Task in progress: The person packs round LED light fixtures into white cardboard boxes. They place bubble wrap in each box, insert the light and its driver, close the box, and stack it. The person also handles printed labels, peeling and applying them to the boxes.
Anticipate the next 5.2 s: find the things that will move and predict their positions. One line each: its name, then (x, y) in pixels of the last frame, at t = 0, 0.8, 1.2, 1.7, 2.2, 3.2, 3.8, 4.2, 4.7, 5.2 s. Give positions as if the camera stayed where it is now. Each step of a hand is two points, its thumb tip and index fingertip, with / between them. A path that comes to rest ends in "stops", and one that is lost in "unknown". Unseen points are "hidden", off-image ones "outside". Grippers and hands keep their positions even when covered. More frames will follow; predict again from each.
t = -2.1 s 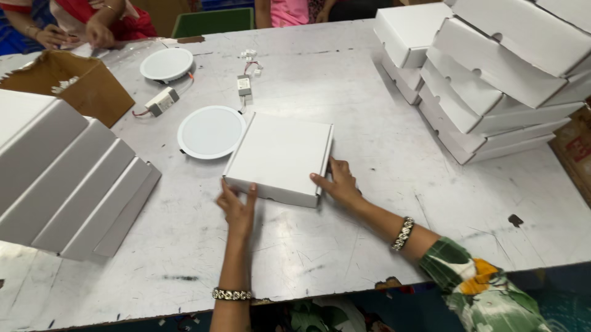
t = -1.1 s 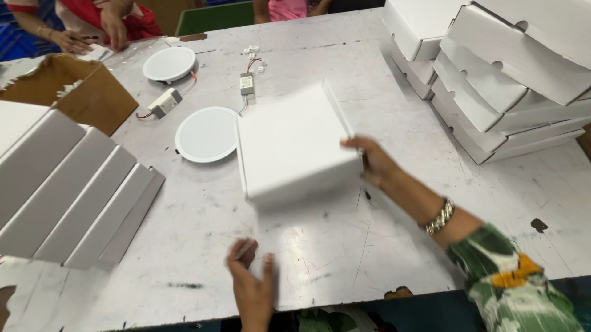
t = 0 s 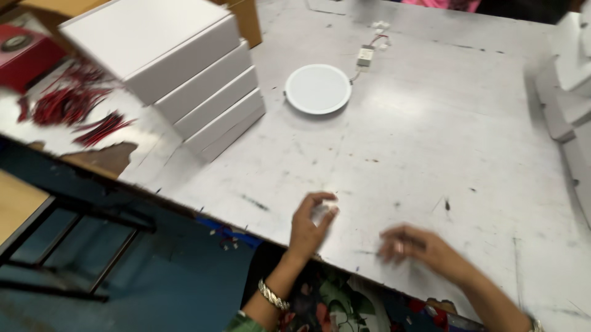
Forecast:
white cardboard box: (152, 41) (149, 34) (289, 132) (345, 223) (384, 210) (350, 248) (377, 220) (372, 219) (364, 210) (364, 210)
clear plastic wrap bag: hidden hidden hidden hidden hidden hidden (367, 236) (363, 232) (342, 239) (338, 232)
left hand: (338, 207)/(334, 196) (125, 100)/(114, 74) (242, 232)/(239, 236) (281, 244)/(274, 203) (301, 231)/(286, 195) (321, 296)/(299, 236) (316, 267)/(315, 240) (320, 265)/(313, 236) (362, 258)/(353, 222) (347, 250)/(346, 238)
right hand: (396, 242)/(381, 236) (416, 290)/(414, 286) (432, 278)/(429, 264) (440, 271)/(429, 233) (484, 239)/(492, 223) (380, 300)/(377, 288) (381, 174)/(392, 142) (401, 238)/(403, 208) (378, 230)/(375, 224) (371, 232)/(373, 225)

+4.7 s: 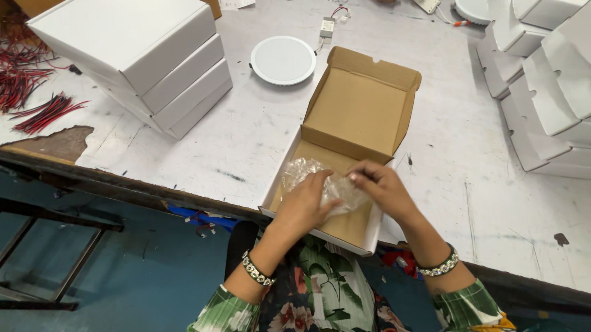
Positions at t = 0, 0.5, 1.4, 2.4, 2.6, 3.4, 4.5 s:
round white LED light: (283, 60) (283, 60) (283, 55) outside outside (359, 247) (348, 236)
white LED driver with wires: (327, 28) (327, 28) (327, 28) (364, 1) (465, 52) (426, 219) (437, 226)
clear plastic wrap bag: (321, 186) (317, 181) (304, 165) (326, 178) (325, 181) (345, 156) (322, 152)
left hand: (341, 202)/(329, 172) (327, 197)/(325, 188) (322, 185)/(318, 187) (321, 181)/(314, 184) (318, 184)/(312, 184) (335, 148)/(332, 139) (326, 150)/(324, 141)
right hand: (352, 177)/(349, 173) (346, 179)/(348, 173) (294, 62)/(325, 46) outside outside (400, 262)/(388, 246) (375, 268)/(367, 251)

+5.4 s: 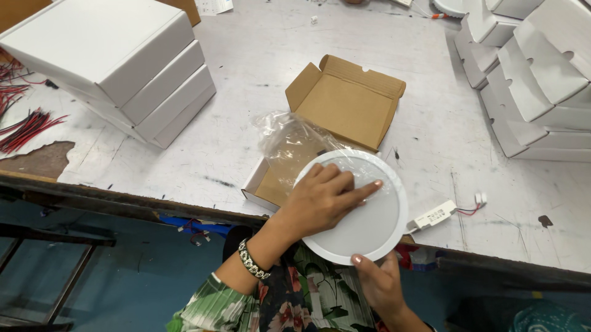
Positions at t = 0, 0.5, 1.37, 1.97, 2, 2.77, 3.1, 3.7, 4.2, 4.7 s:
white cardboard box: (328, 140) (328, 140) (328, 140) (328, 140) (328, 140) (318, 143) (314, 145) (322, 148) (320, 143) (320, 149)
round white LED light: (351, 207) (355, 193) (362, 175) (377, 171) (383, 168) (310, 171) (319, 176) stops
white LED driver with wires: (435, 216) (432, 214) (431, 212) (432, 210) (432, 211) (397, 197) (392, 197) (413, 155) (348, 133) (341, 144)
clear plastic wrap bag: (305, 148) (329, 169) (362, 168) (376, 161) (384, 162) (306, 162) (309, 164) (309, 164) (309, 164) (320, 174)
left hand: (360, 204)/(377, 185) (369, 226)/(388, 208) (380, 247)/(395, 238) (371, 272)/(389, 265) (362, 270)/(383, 264) (267, 182)/(275, 170) (283, 207)/(277, 173) (352, 233)/(351, 211) (349, 230)/(347, 213) (320, 150)/(323, 131)
right hand: (361, 258)/(360, 230) (361, 247)/(363, 217) (370, 228)/(356, 218) (355, 223)/(361, 209) (357, 220)/(364, 206) (332, 204)/(331, 188) (404, 198)/(393, 183) (404, 158)/(421, 146) (349, 156)/(344, 128) (352, 161)/(339, 134)

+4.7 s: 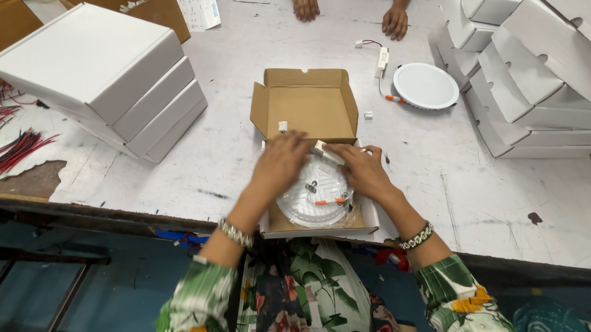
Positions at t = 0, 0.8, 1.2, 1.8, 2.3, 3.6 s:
white cardboard box: (312, 157) (312, 157) (312, 157) (312, 157) (315, 158) (329, 184)
clear plastic wrap bag: (309, 183) (306, 192) stops
left hand: (309, 159)/(311, 141) (295, 159)/(289, 140) (305, 170)/(294, 156) (298, 163)/(285, 149) (284, 152)/(282, 145) (269, 176)/(266, 148)
right hand: (341, 169)/(328, 143) (335, 171)/(338, 152) (334, 169)/(331, 149) (337, 154)/(337, 138) (358, 118)/(354, 120) (412, 153)/(373, 124)

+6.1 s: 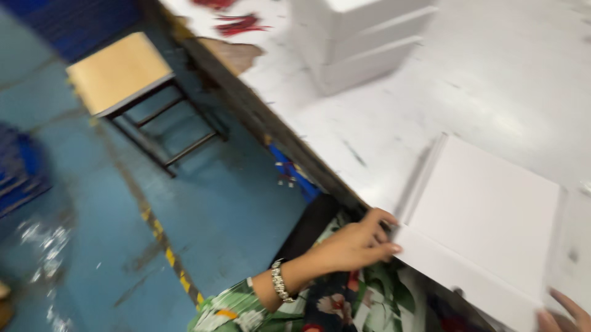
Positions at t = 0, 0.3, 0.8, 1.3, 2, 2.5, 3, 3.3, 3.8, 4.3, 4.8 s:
white cardboard box: (480, 226) (557, 235) (572, 234) outside (553, 266) (564, 274) outside outside outside stops
white cardboard box: (360, 14) (360, 14) (360, 14) (360, 14) (360, 14) (360, 14) (360, 14) (360, 14) (360, 14) (360, 14) outside
left hand: (398, 254)/(391, 225) (421, 256)/(423, 214) (411, 246)/(430, 219) (416, 231)/(430, 211) (396, 202)/(383, 172) (385, 232)/(368, 204) (447, 217)/(445, 180) (448, 218)/(450, 181) (455, 211)/(450, 179) (395, 152)/(385, 123) (329, 61)/(340, 16)

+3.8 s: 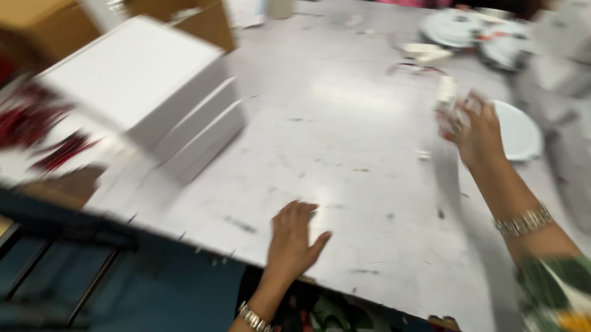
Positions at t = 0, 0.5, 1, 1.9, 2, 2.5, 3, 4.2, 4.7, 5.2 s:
white cardboard box: (137, 76) (137, 76) (142, 74) (125, 68) (142, 68) (266, 143) (345, 198) (411, 271) (392, 241) (347, 205)
clear plastic wrap bag: hidden hidden hidden hidden hidden hidden hidden hidden (379, 275) (368, 258)
left hand: (329, 233)/(313, 208) (252, 216)/(223, 202) (147, 169)/(119, 138) (154, 162)/(133, 164) (164, 178)/(154, 183) (242, 212)/(204, 188) (293, 239)/(288, 217) outside/(371, 293) (338, 268)/(327, 219) (254, 118)/(244, 121)
right hand: (467, 100)/(472, 94) (408, 318)/(399, 295) (414, 312)/(411, 298) (415, 311)/(414, 300) (414, 312)/(412, 301) (413, 307)/(412, 294) (437, 330)/(460, 299) (465, 301)/(463, 285) (376, 327)/(384, 301) (371, 321)/(380, 313)

